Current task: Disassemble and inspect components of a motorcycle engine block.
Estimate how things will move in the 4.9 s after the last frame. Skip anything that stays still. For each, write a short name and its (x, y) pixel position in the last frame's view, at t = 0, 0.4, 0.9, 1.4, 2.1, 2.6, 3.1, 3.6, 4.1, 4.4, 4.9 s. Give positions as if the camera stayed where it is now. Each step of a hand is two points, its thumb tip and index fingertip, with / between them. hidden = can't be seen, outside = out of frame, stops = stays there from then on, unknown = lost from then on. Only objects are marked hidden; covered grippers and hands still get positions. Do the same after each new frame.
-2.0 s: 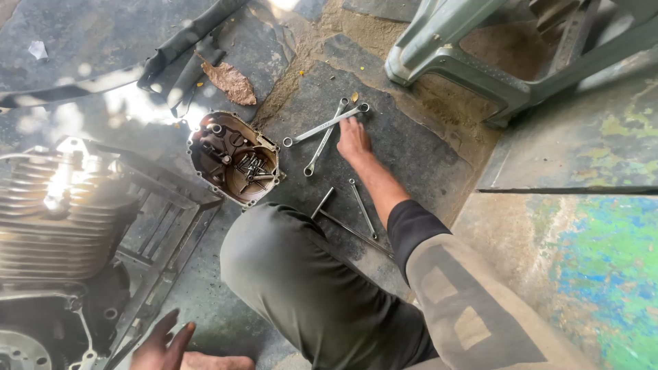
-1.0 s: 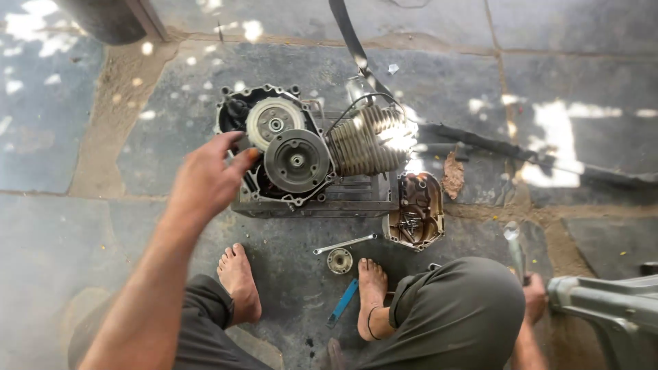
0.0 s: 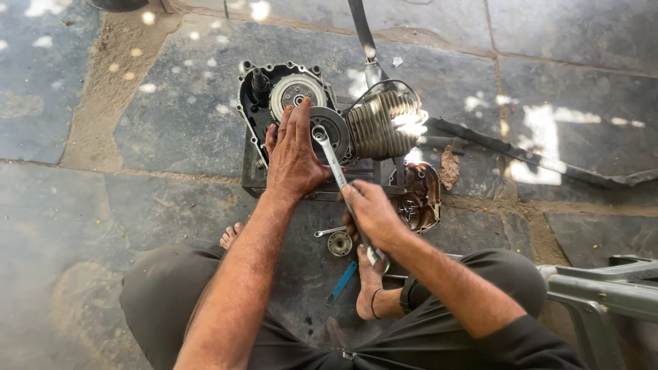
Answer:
large silver ring spanner: (347, 197) (411, 150) (374, 175) (366, 188) (369, 171) (374, 168) (381, 181) (378, 178) (403, 143) (399, 139) (382, 100)
round dark metal rotor: (320, 135) (320, 135) (320, 135) (320, 135) (320, 135) (315, 137) (314, 141) (313, 140) (338, 150) stops
left hand: (344, 177)/(305, 102) (341, 179)/(307, 98) (342, 183)/(307, 99) (342, 177)/(306, 98) (343, 175)/(308, 94) (337, 175)/(330, 105) (356, 172)/(346, 128) (358, 170)/(343, 129) (373, 155)/(360, 132) (375, 154)/(362, 134) (323, 114)/(316, 92)
right hand: (347, 187)/(342, 199) (405, 166)/(394, 165) (383, 192)/(378, 182) (372, 196)/(362, 172) (367, 171)/(360, 175) (359, 168)/(366, 168) (360, 176)/(370, 164) (487, 219)/(463, 207) (427, 130)/(428, 123) (405, 141)/(401, 126) (384, 83)/(379, 62)

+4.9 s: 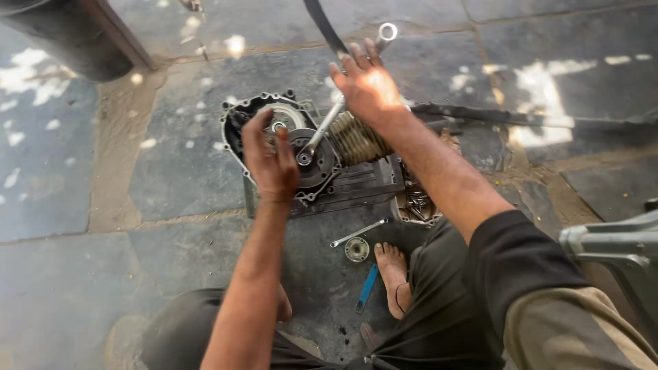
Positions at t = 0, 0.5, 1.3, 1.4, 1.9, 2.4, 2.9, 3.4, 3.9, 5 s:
large silver ring spanner: (343, 100) (392, 80) (382, 150) (382, 160) (413, 134) (442, 157) (422, 186) (417, 180) stops
round dark metal rotor: (305, 158) (296, 145) (298, 145) (298, 146) (307, 141) (306, 142) (304, 146) (304, 141) (304, 143) (305, 149)
small steel nut: (304, 158) (302, 153) (298, 146) (296, 148) (301, 145) (306, 143) (303, 147) (302, 143) (303, 145) hidden
left hand: (286, 129)/(273, 111) (296, 155)/(293, 139) (302, 153)/(293, 144) (305, 152)/(291, 145) (311, 152)/(304, 138) (306, 153)/(300, 143) (311, 152)/(296, 144) (310, 152)/(293, 144) (310, 153)/(291, 146) (287, 168)/(267, 147)
right hand: (345, 83)/(334, 64) (391, 82)/(389, 82) (375, 164)/(374, 168) (376, 172)/(375, 178) (420, 145)/(412, 156) (436, 165)/(434, 162) (421, 192)/(419, 188) (416, 184)/(414, 182) (445, 77)/(449, 78) (305, 161)/(299, 148)

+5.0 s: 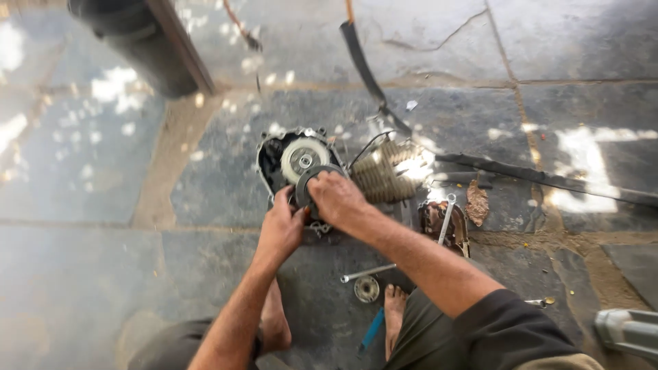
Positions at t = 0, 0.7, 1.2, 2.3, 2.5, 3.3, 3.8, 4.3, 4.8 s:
small steel nut: hidden hidden hidden hidden hidden hidden (311, 194) (312, 191) (349, 160)
left hand: (304, 207)/(289, 185) (307, 207)/(278, 184) (301, 210)/(281, 192) (292, 201)/(308, 203) (291, 203)/(306, 206) (281, 192)/(308, 198) (278, 190)/(306, 194) (277, 191)/(306, 196) (284, 191)/(304, 197)
right hand: (321, 202)/(317, 190) (323, 203)/(326, 195) (315, 200)/(323, 194) (316, 209)/(316, 205) (313, 209)/(315, 201) (319, 200)/(312, 199) (311, 194)/(306, 189) (316, 199)/(310, 191) (339, 149)/(337, 154)

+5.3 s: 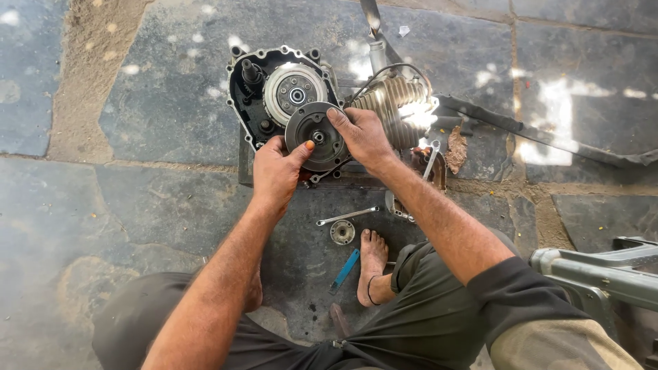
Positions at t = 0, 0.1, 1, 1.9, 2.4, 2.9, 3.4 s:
left hand: (309, 142)/(305, 144) (312, 143)/(305, 145) (315, 143)/(307, 143) (286, 129)/(284, 167) (303, 130)/(297, 158) (307, 132)/(295, 156) (303, 133)/(293, 154)
right hand: (331, 115)/(334, 135) (332, 115)/(331, 134) (323, 121)/(339, 142) (363, 99)/(367, 131) (325, 106)/(333, 135) (327, 111)/(341, 142) (320, 111)/(338, 141)

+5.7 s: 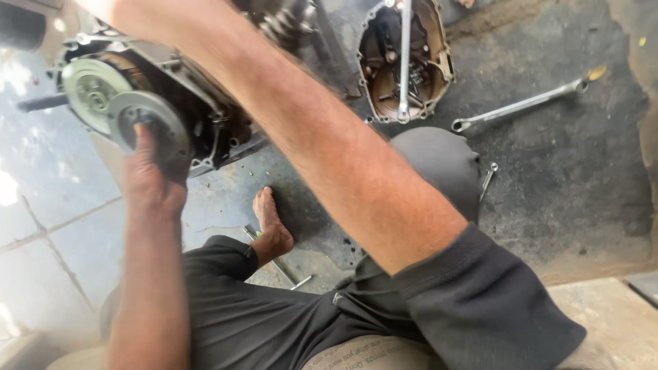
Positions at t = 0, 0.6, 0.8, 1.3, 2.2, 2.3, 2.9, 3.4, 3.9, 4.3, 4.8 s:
round dark metal rotor: (147, 128) (121, 122) (102, 126) (105, 125) (118, 136) (108, 135) (106, 126) (101, 119) (109, 112) (127, 42) (140, 22)
left hand: (139, 127)/(150, 118) (74, 131)/(127, 121) (56, 133)/(109, 123) (41, 115)/(108, 152) (63, 132)/(118, 153) (64, 146)/(119, 162) (102, 166)/(139, 158) (113, 154)/(139, 133) (121, 150)/(145, 137) (170, 142)/(221, 135) (145, 145)/(209, 139)
right hand: (115, 26)/(146, 22) (98, 86)/(131, 103) (85, 107)/(117, 110) (68, 81)/(135, 106) (56, 85)/(117, 100) (39, 83)/(103, 100) (51, 73)/(117, 83) (16, 74)/(84, 86) (30, 60)/(97, 75) outside outside

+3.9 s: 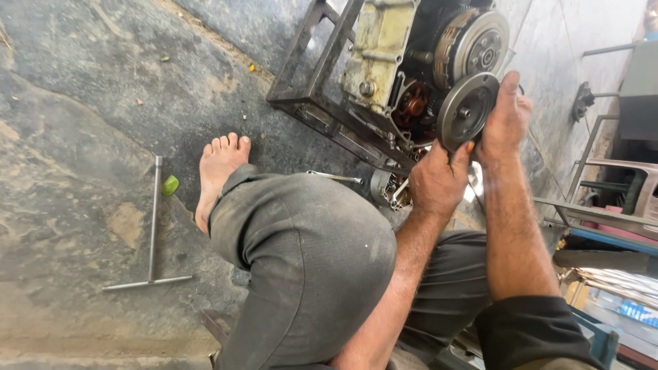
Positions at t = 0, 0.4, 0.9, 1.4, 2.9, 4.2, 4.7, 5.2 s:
round dark metal rotor: (468, 112) (492, 105) (498, 109) (480, 113) (471, 115) (463, 112) (466, 113) (465, 120)
left hand: (469, 146)/(456, 141) (478, 173)/(458, 180) (476, 161)/(459, 178) (486, 141)/(450, 118) (483, 107)/(461, 106) (464, 122)/(452, 102) (473, 99)/(452, 105) (479, 82)/(450, 106)
right hand: (516, 75)/(480, 93) (547, 76)/(508, 71) (546, 72)/(507, 73) (537, 81)/(496, 82) (486, 170)/(482, 158) (429, 172)/(428, 167) (459, 172)/(454, 185) (501, 103)/(470, 108)

